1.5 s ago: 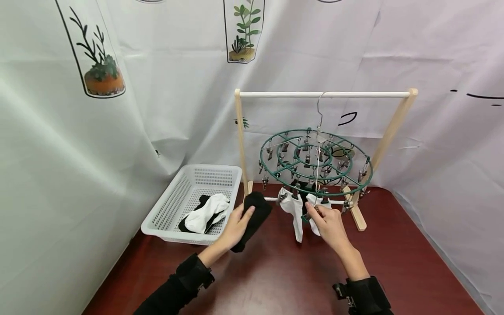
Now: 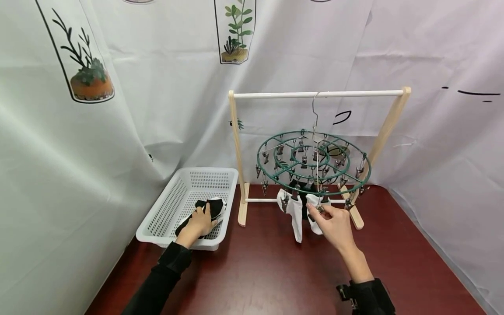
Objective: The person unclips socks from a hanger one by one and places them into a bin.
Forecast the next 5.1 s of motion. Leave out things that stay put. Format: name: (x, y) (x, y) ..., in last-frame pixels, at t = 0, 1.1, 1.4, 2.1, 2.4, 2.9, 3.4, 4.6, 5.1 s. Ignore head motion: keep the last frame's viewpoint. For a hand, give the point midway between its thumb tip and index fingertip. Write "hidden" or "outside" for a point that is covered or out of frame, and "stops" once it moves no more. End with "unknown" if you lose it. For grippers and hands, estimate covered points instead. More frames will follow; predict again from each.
white sock: (295, 213) (295, 213) (295, 213) (295, 213) (285, 226) (277, 221) (279, 221) (243, 211) (212, 206)
left hand: (211, 214) (210, 217) (210, 216) (257, 207) (289, 217) (286, 215) (287, 213) (248, 203) (211, 195)
right hand: (321, 217) (304, 191) (300, 196) (297, 198) (298, 199) (306, 200) (305, 201) (313, 201) (314, 203)

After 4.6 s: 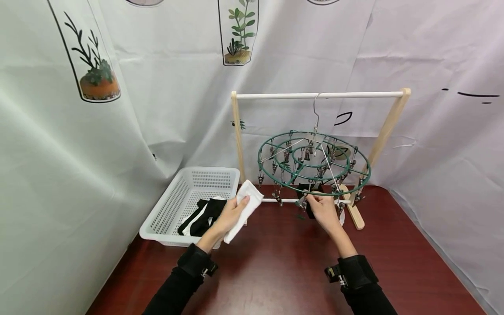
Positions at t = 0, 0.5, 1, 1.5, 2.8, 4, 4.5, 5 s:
white sock: (245, 209) (215, 204) (211, 213) (210, 212) (205, 216) stops
white sock: (340, 216) (340, 216) (340, 216) (340, 216) (340, 216) (306, 217) (303, 218) (291, 219)
left hand: (250, 202) (213, 194) (207, 204) (209, 208) (227, 193) (310, 220) (309, 216) (294, 218)
right hand: (314, 201) (315, 202) (316, 203) (312, 203) (336, 189) (330, 200) (333, 199) (339, 199)

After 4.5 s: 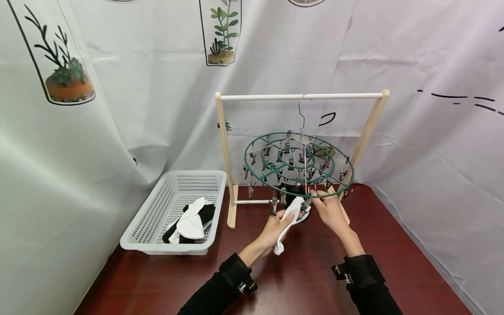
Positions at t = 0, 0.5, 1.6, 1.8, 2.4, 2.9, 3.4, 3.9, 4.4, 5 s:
white sock: (290, 220) (279, 222) (199, 214) (199, 215) (199, 214) (198, 212) (194, 218) stops
black sock: (293, 194) (293, 194) (293, 194) (293, 194) (293, 194) (293, 194) (293, 194) (293, 208) (293, 213) (287, 210)
left hand: (296, 217) (282, 219) (196, 214) (196, 216) (196, 215) (198, 208) (256, 209) (295, 208) (294, 203) (292, 210)
right hand: (319, 199) (325, 199) (325, 200) (323, 201) (313, 196) (303, 179) (302, 182) (299, 183) (301, 186) (304, 188)

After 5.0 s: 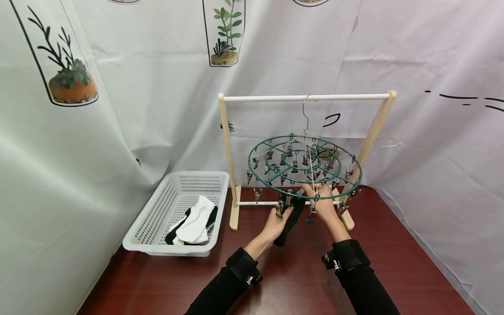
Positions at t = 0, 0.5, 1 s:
black sock: (291, 216) (280, 218) (246, 211)
left hand: (295, 212) (285, 213) (255, 202)

